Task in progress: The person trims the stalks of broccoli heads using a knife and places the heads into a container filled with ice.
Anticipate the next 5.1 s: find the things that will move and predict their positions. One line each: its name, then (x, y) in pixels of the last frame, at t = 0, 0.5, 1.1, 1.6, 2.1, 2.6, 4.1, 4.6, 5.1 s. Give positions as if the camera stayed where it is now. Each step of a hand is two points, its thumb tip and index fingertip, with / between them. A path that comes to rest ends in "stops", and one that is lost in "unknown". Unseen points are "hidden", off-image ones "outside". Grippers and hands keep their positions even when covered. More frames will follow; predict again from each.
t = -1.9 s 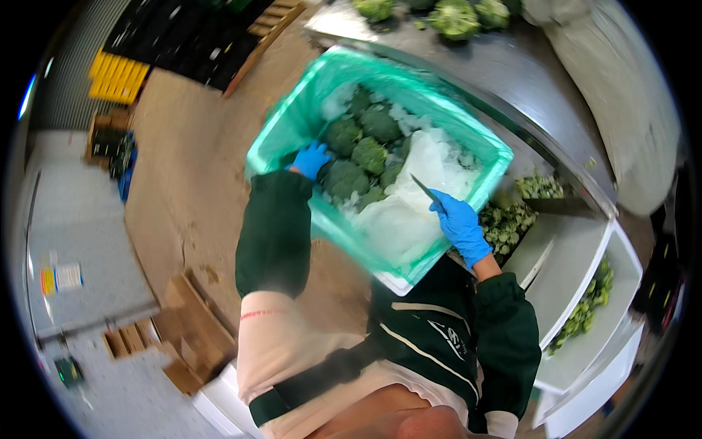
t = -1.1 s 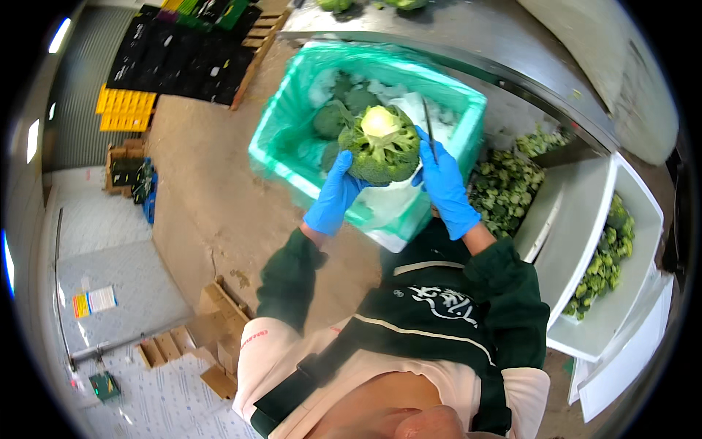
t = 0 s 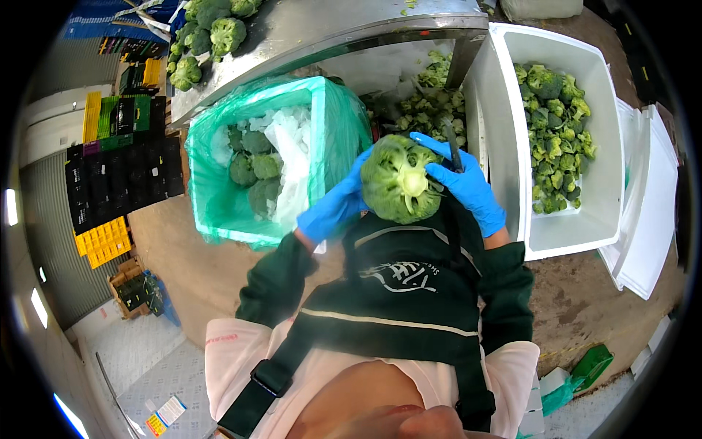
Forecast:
knife with wooden handle: (454, 151) (489, 180) (559, 183) (444, 153) (471, 139) (502, 131) (492, 163) (480, 189) (462, 167)
large broccoli head: (403, 179) (451, 146) (509, 151) (419, 161) (385, 170) (410, 213) (450, 164) (442, 154) (404, 170)
broccoli floret chunk: hidden hidden hidden hidden (429, 144) (463, 149) hidden hidden hidden
left hand: (374, 191)/(382, 156) (453, 176)/(439, 106) (501, 176)/(506, 111) (420, 187)/(409, 128) (373, 183)/(368, 144) (389, 197)/(429, 140) (443, 187)/(443, 127) (435, 184)/(426, 121) (397, 191)/(393, 139)
right hand: (427, 171)/(422, 138) (518, 194)/(511, 155) (549, 185)/(568, 152) (425, 168)/(429, 120) (438, 141)/(429, 113) (481, 137)/(465, 121) (494, 179)/(498, 145) (501, 205)/(498, 176) (456, 182)/(457, 148)

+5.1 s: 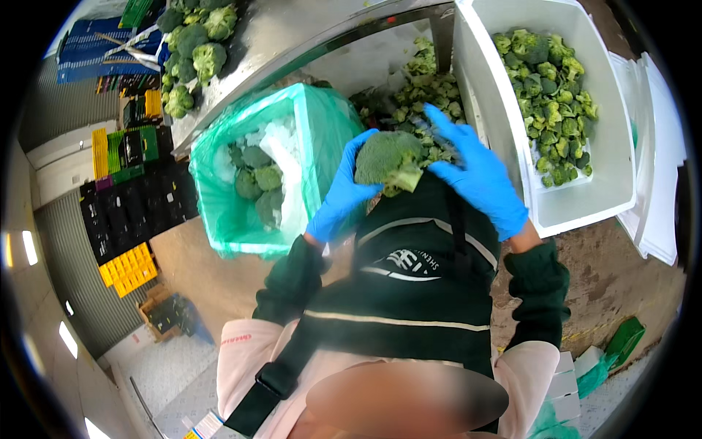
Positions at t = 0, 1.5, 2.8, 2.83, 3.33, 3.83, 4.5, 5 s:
knife with wooden handle: (448, 148) (530, 161) (437, 154) (430, 156) (459, 164) (519, 138) (593, 61) (480, 179)
large broccoli head: (389, 161) (428, 146) (360, 162) (359, 162) (395, 142) (458, 134) (268, 92) hidden
left hand: (385, 183)/(374, 132) (407, 164)/(413, 134) (359, 187)/(347, 136) (358, 186)/(346, 134) (407, 170)/(369, 113) (454, 165)/(435, 95) (257, 99)/(261, 83) (253, 162)/(251, 163)
right hand: (444, 165)/(438, 129) (500, 140)/(500, 143) (453, 168)/(444, 150) (447, 172)/(439, 154) (481, 166)/(478, 154) (487, 145)/(495, 142) (556, 61)/(552, 59) (463, 171)/(458, 164)

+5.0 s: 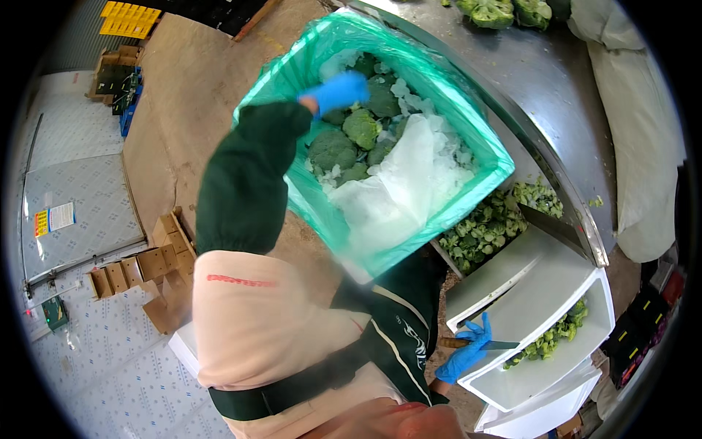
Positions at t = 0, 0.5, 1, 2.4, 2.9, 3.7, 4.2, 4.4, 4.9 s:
knife with wooden handle: (488, 345) (463, 308) (461, 202) (511, 326) (484, 315) (478, 295) (475, 301) (468, 292) (478, 282)
light green broccoli head: (361, 128) (370, 126) (394, 162) (499, 289) (495, 293) (465, 304) (483, 282) (485, 285) (485, 257)
left hand: (380, 101)/(372, 93) (379, 136)/(364, 102) (389, 179)/(374, 108) (481, 296)/(525, 264) (482, 285)/(513, 256) (452, 288)/(476, 263) (461, 284)/(491, 245) (462, 286)/(493, 247) (470, 257)/(494, 222)
right hand: (490, 334)/(488, 318) (457, 296)/(453, 285) (447, 213)/(435, 200) (508, 321)/(501, 309) (487, 337)/(505, 323) (472, 299)/(494, 284) (473, 322)/(489, 309) (469, 313)/(483, 299) (466, 291)/(470, 280)

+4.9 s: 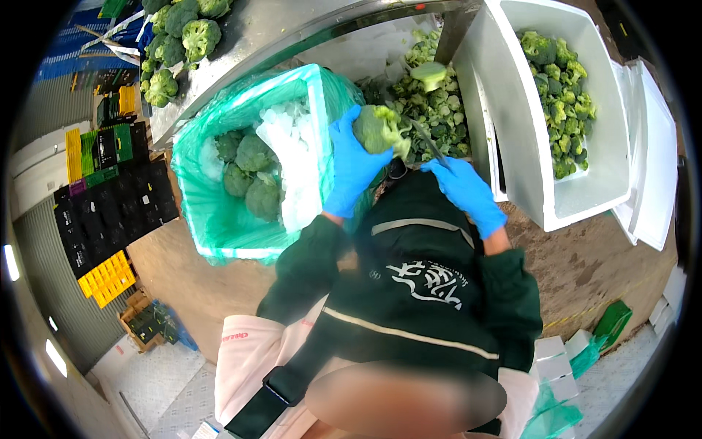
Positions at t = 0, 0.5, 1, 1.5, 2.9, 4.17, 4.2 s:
knife with wooden handle: (433, 148) (492, 130) (526, 140) (557, 152) (457, 162) (440, 126) (414, 138)
light green broccoli head: (381, 131) (437, 119) (592, 134) hidden (561, 167) stops
dark green broccoli head: (254, 153) (254, 153) (254, 153) (254, 153) (396, 150) (412, 143) (411, 148)
left hand: (391, 146)/(360, 106) (414, 174)/(390, 102) (416, 194)/(414, 155) (265, 141)/(273, 118) (403, 178)/(372, 125) (408, 173)/(392, 114) (411, 175)/(396, 114)
right hand: (432, 166)/(429, 155) (477, 133)/(461, 128) (594, 170)/(589, 157) (539, 161)/(531, 156) (475, 168)/(466, 144) (433, 128)/(434, 77) (426, 137)/(418, 89)

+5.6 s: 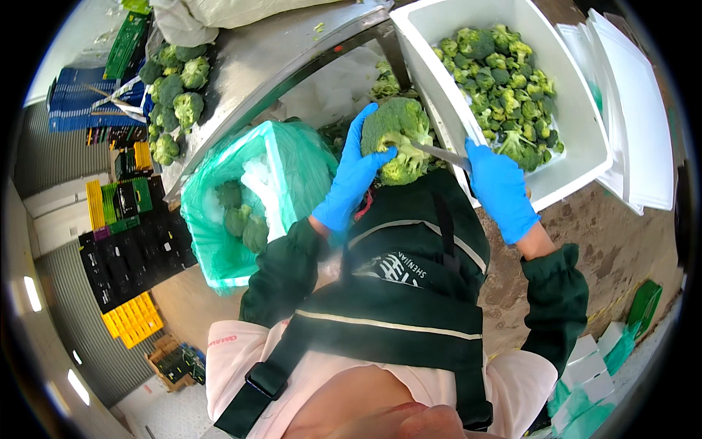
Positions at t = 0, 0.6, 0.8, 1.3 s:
knife with wooden handle: (448, 157) (493, 145) (500, 145) (514, 97)
dark green broccoli head: (397, 137) (460, 109) (479, 113) (486, 106)
left hand: (395, 153)/(378, 108) (454, 125)/(448, 78) (470, 126)/(467, 81) (481, 121)/(472, 69)
right hand: (477, 162)/(475, 153) (508, 161)/(505, 151) (514, 161)/(514, 158) (510, 117)/(520, 71)

